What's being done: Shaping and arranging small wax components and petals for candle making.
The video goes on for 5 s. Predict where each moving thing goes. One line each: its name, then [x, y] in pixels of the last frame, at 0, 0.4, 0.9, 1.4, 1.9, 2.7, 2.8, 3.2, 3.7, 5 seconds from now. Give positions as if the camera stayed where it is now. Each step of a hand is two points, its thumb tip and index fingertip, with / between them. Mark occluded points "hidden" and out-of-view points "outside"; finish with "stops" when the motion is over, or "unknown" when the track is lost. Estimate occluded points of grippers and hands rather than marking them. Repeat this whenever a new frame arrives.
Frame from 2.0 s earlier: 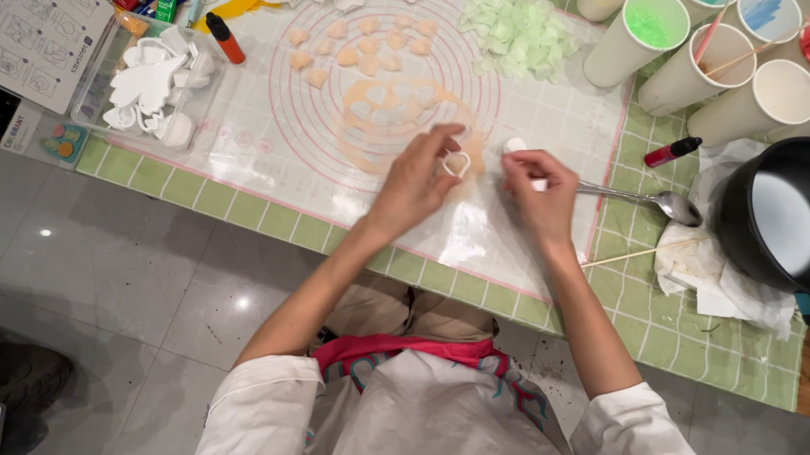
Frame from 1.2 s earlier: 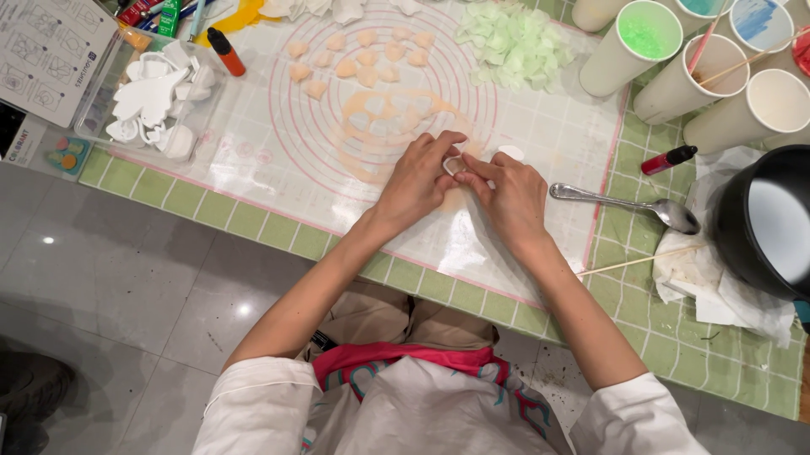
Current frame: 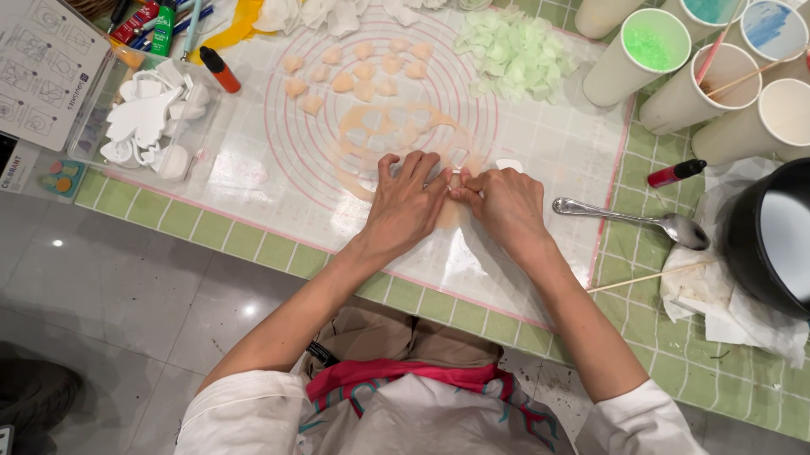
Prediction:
white petal-shaped ring cutter: [456, 181] [456, 180] [455, 176] [459, 176] [458, 180] [459, 182] [458, 180] [455, 180] [443, 173] outside
left hand: [442, 193]/[447, 171] [445, 195]/[448, 173] [459, 194]/[455, 166] [459, 192]/[459, 168] [455, 199]/[467, 161] [450, 193]/[458, 179] [451, 193]/[461, 180] [448, 194]/[449, 184] [437, 176]/[448, 172] outside
right hand: [452, 191]/[464, 187] [452, 189]/[464, 194] [455, 204]/[479, 155] [455, 207]/[471, 172] [452, 214]/[472, 172] [450, 212]/[472, 171] [450, 212]/[472, 172] [452, 213]/[474, 166] [450, 209]/[473, 160] outside

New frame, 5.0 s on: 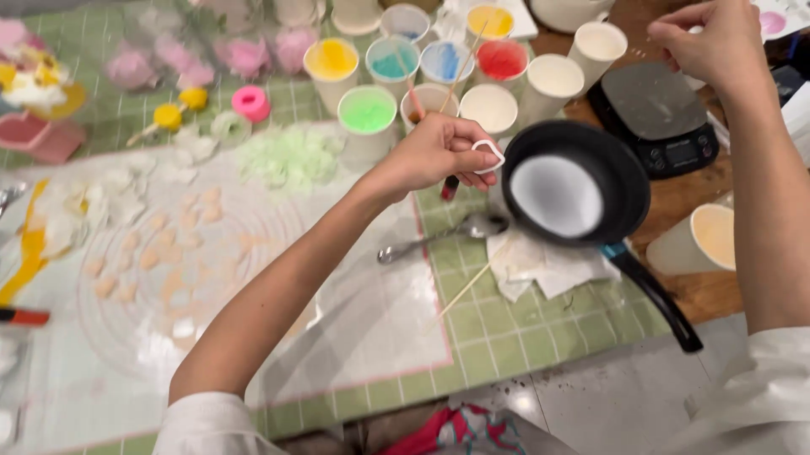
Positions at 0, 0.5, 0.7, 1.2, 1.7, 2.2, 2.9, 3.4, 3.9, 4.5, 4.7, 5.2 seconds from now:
white petal-shaped ring cutter: [487, 155] [453, 66] [446, 81] [439, 89] [372, 169] [388, 289] [473, 318] [488, 315] [487, 311] [512, 324] [511, 323] [530, 279]
white petal mold half: hidden hidden hidden hidden hidden hidden [610, 316] [596, 317] [654, 349] [666, 340] [687, 340] [753, 170]
small glass pitcher with wooden handle: hidden outside outside outside [617, 8] [562, 227] [536, 280] [527, 281] [573, 322] stops
black saucepan: [576, 183] [576, 183] [576, 183] [576, 183] [576, 183] [576, 183] [576, 183] [576, 183] [576, 183] [576, 174] [604, 165] [672, 69]
left hand: [491, 159]/[496, 160] [460, 65]/[467, 65] [453, 83]/[459, 83] [448, 88]/[454, 91] [380, 170]/[390, 164] [396, 290]/[407, 281] [479, 318]/[485, 319] [494, 315]/[500, 315] [494, 310]/[498, 314] [518, 325]/[525, 323] [518, 325]/[524, 323] [539, 278]/[541, 281]
right hand: [662, 28]/[664, 32] [639, 19]/outside [633, 19]/[651, 14] [644, 9]/outside [677, 27]/[676, 34] [616, 252]/[625, 232] [576, 298]/[586, 280] [554, 311]/[578, 270] [642, 313]/[619, 309] [655, 302]/[639, 309] [675, 300]/[662, 305] [755, 122]/[748, 151]

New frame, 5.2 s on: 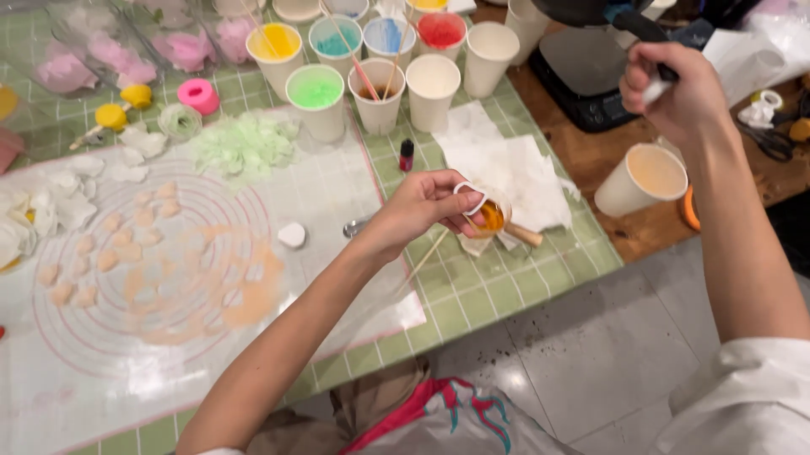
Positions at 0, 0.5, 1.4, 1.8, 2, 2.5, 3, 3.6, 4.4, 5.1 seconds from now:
white petal-shaped ring cutter: [470, 198] [435, 120] [399, 107] [394, 115] [385, 117] [408, 97] [383, 101] [342, 148] [293, 190] [315, 185]
white petal mold half: [654, 90] [617, 14] [617, 29] [637, 32] hidden hidden hidden hidden hidden [365, 201]
black saucepan: [582, 8] outside outside outside outside outside outside outside hidden hidden
left hand: [476, 195]/[480, 202] [435, 127]/[441, 135] [398, 113]/[406, 124] [395, 122]/[402, 132] [387, 124]/[391, 134] [406, 115]/[411, 121] [384, 119]/[388, 128] [346, 150]/[353, 150] [303, 181]/[307, 175] [323, 180]/[320, 170]
right hand: [652, 46]/[648, 73] outside outside/[592, 24] outside/[619, 18] [615, 24]/[623, 32] [556, 27]/[563, 3] [556, 30]/[563, 26] [591, 69]/[602, 66] [313, 162]/[301, 184] [346, 172]/[331, 183]

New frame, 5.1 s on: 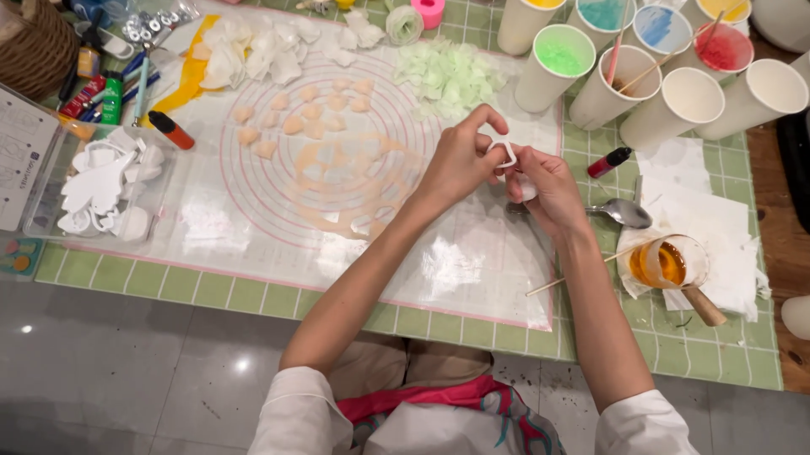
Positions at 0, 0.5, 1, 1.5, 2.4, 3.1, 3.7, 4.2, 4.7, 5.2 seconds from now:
white petal-shaped ring cutter: [501, 155] [505, 152] [492, 166] [488, 249] stops
white petal mold half: [526, 190] [527, 194] [528, 199] [530, 204] [508, 173] [510, 171] [533, 156] [514, 155] [515, 154] [524, 168]
white petal mold half: [481, 203] [481, 203] [481, 203] [481, 203] [481, 203] [478, 189] [476, 181] [499, 150] [514, 157] [525, 150]
peach wax petal: hidden [512, 154] [528, 148] [514, 158] [508, 172] [500, 170] [534, 154] [516, 155] hidden hidden
left hand: [501, 151]/[503, 138] [500, 146]/[504, 140] [495, 160]/[500, 153] [504, 162]/[498, 157] [501, 166]/[500, 164] [501, 159]/[493, 154] [474, 204]/[492, 173] [499, 158]/[497, 144] [506, 160]/[508, 148] [519, 164]/[505, 115]
right hand: [525, 152]/[500, 155] [525, 151]/[514, 156] [540, 150]/[532, 149] [524, 165]/[515, 169] [528, 161]/[508, 143] [512, 168]/[500, 149] [547, 155]/[538, 136] [535, 158]/[521, 139] [531, 161]/[514, 140] [534, 166]/[524, 142]

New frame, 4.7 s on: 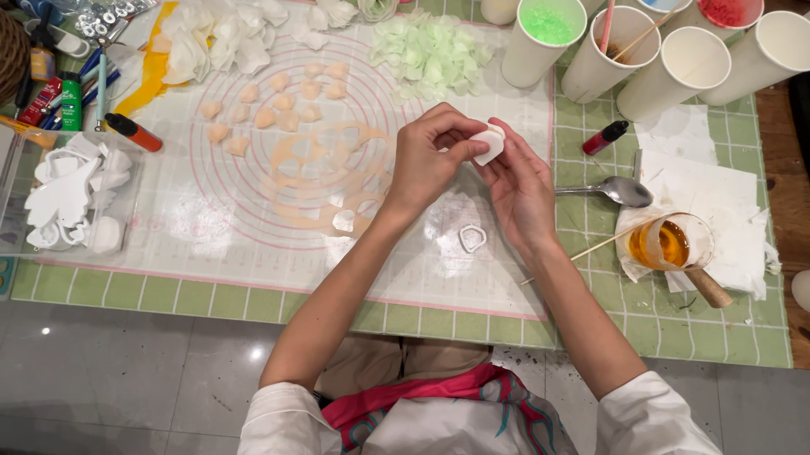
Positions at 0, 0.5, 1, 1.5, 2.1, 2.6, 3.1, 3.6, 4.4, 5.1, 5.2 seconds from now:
white petal mold half: [495, 135] [504, 152] [504, 168] [512, 146] [506, 158] [506, 155] [500, 151] [496, 148] [495, 142] stops
white petal mold half: [486, 147] [499, 139] [503, 156] [508, 129] [504, 147] [503, 147] [497, 145] [494, 142] [475, 136] [480, 132] [481, 132]
peach wax petal: hidden hidden hidden [508, 137] hidden hidden hidden hidden [488, 146] stops
left hand: [484, 144]/[485, 131] [497, 149]/[480, 95] [499, 153]/[513, 140] [510, 164]/[503, 107] [498, 164]/[503, 137] [488, 160]/[499, 141] [488, 157]/[493, 142] [488, 153]/[493, 137] [468, 126]/[470, 125] [482, 145]/[485, 124] [478, 139]/[477, 130]
right hand: [512, 143]/[494, 120] [513, 150]/[503, 122] [504, 167]/[511, 147] [517, 153]/[532, 112] [520, 163]/[512, 131] [521, 154]/[512, 135] [518, 149]/[504, 132] [515, 148]/[503, 129] [502, 144]/[490, 118] [508, 140]/[491, 132] [512, 138]/[490, 128]

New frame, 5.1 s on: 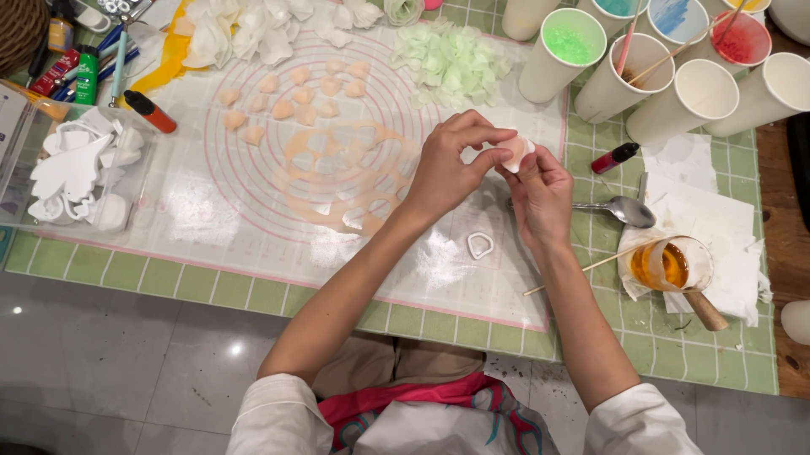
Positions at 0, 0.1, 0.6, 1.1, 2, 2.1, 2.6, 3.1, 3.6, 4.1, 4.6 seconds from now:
white petal-shaped ring cutter: [480, 245] [480, 245] [480, 245] [480, 245] [480, 245] [480, 245] [480, 245] [480, 245] [415, 217] [404, 224] [408, 227]
white petal mold half: [520, 157] [521, 151] [528, 191] [534, 190] [541, 182] [535, 181] [524, 186] [540, 184] [508, 204] [462, 229] [455, 228]
peach wax petal: [511, 152] [510, 154] [489, 146] [497, 148] [503, 147] [488, 135] [228, 138] [232, 149] stops
left hand: [507, 154]/[512, 134] [504, 148]/[503, 139] [480, 139]/[477, 142] [496, 143]/[487, 148] [503, 138]/[496, 139] [489, 126]/[480, 131] [219, 129]/[216, 132] [452, 243]/[442, 220] [427, 235]/[414, 204] [416, 244]/[403, 211] [416, 251]/[406, 210]
right hand: [531, 151]/[513, 143] [535, 150]/[513, 139] [492, 169]/[503, 147] [508, 165]/[508, 155] [513, 154]/[514, 147] [511, 158]/[523, 128] [526, 147]/[514, 144] [563, 142]/[537, 143] [498, 169]/[492, 170] [423, 233]/[417, 208] [417, 239]/[411, 209]

